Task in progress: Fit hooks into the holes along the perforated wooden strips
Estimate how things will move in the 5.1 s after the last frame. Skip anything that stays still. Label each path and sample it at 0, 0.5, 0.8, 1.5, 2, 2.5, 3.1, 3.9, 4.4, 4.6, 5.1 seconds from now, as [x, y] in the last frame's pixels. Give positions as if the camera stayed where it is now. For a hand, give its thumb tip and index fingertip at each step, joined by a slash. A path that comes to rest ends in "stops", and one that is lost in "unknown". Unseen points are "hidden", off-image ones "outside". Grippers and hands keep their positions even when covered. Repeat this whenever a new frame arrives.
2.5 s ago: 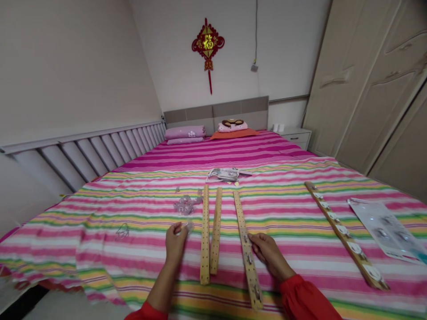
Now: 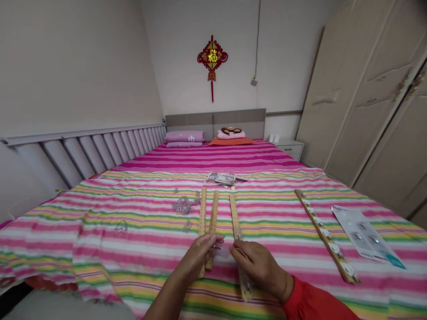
clear adhesive hook: [225, 248] [232, 236] [238, 232] [239, 220] [237, 221] stops
left hand: [215, 234]/[221, 237] [224, 233]/[221, 235] [232, 233]/[229, 234] [233, 220]/[231, 221] [236, 216]/[231, 223] [234, 218]/[230, 226] [236, 219]/[232, 224] [232, 216]/[229, 220] [202, 222]/[202, 221] [189, 234]/[188, 223] [188, 232]/[185, 227]
right hand: [238, 254]/[225, 251] [244, 237]/[240, 236] [239, 233]/[238, 241] [241, 214]/[245, 220] [238, 216]/[242, 220] [238, 217]/[241, 220] [238, 221]/[239, 220] unknown

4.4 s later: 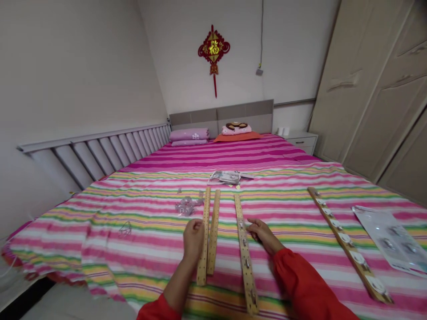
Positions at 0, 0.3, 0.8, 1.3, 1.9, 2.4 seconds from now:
clear adhesive hook: [190, 228] [190, 228] [190, 229] [190, 229] [221, 228] [236, 231]
left hand: [204, 225]/[205, 223] [191, 236]/[191, 224] [191, 234]/[188, 229] [187, 234]/[187, 238] [216, 226]/[214, 229] [229, 215]/[232, 224]
right hand: [247, 226]/[247, 220] [249, 226]/[249, 221] [251, 231]/[252, 227] [251, 232]/[253, 227] [236, 233]/[233, 229] [244, 228]/[243, 233]

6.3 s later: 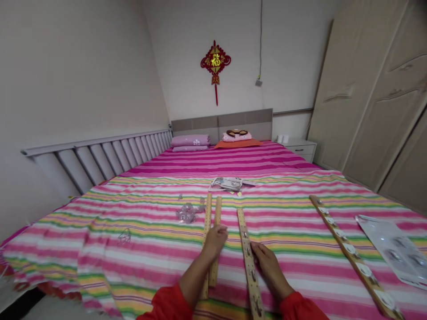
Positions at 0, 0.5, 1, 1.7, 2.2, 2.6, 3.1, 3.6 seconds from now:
clear adhesive hook: hidden [187, 221] [188, 222] [185, 222] [216, 232] [237, 246] [242, 242] [244, 225]
left hand: [228, 234]/[229, 231] [190, 222]/[190, 224] [191, 224]/[190, 221] [187, 221]/[184, 225] [212, 231]/[210, 233] [233, 243]/[231, 245] [242, 238]/[240, 233] [244, 219]/[243, 218]
right hand: [251, 241]/[248, 249] [253, 241]/[252, 250] [253, 240]/[251, 249] [253, 240]/[251, 249] [255, 239]/[253, 242] [246, 237]/[242, 234] [244, 243]/[244, 247] [248, 224]/[251, 230]

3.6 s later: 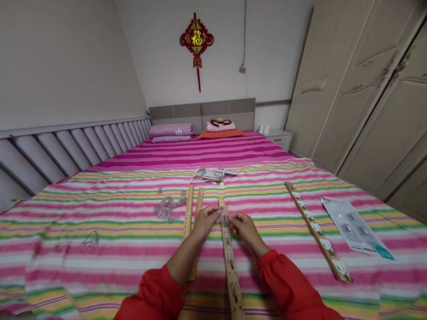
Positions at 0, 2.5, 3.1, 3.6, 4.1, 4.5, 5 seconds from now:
clear adhesive hook: hidden hidden hidden hidden [166, 221] [170, 223] [187, 236]
right hand: [227, 216]/[231, 221] [227, 213]/[228, 215] [228, 210]/[230, 214] [231, 215]/[234, 222] [232, 223]/[234, 227] [234, 224]/[236, 227] [233, 230]/[234, 234]

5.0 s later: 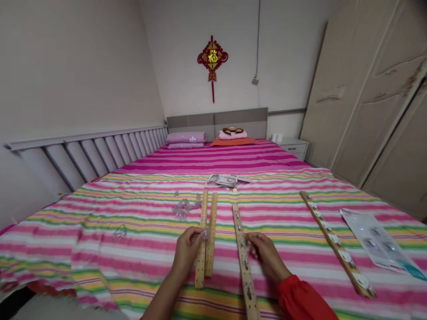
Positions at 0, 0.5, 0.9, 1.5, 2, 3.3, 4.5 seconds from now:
clear adhesive hook: [205, 234] [235, 246] [239, 232] [237, 223] [237, 211] stops
left hand: [203, 234]/[204, 233] [229, 241]/[236, 243] [232, 230]/[230, 222] [232, 224]/[230, 224] [235, 213]/[232, 212] [233, 207]/[232, 207] [234, 207]/[232, 208]
right hand: [247, 232]/[248, 237] [238, 239]/[241, 245] [244, 232]/[246, 239] [247, 216]/[249, 223] [241, 214]/[242, 216] [238, 206]/[243, 212] [238, 210]/[242, 211]

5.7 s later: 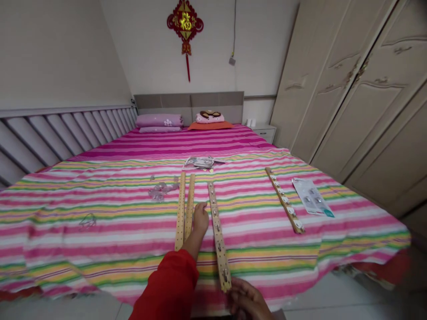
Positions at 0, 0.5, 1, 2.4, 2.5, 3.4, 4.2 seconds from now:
perforated wooden strip with hooks: [218, 231] [232, 221] [246, 211] [274, 200] stops
bare perforated wooden strip: [189, 210] [189, 210] [189, 210] [189, 210] [189, 210] [193, 211] [206, 213]
left hand: [204, 211]/[209, 204] [204, 210]/[207, 206] [204, 210]/[208, 208] [205, 209]/[208, 209] [206, 210]/[209, 209] [180, 217]/[177, 216] [181, 217]/[177, 216]

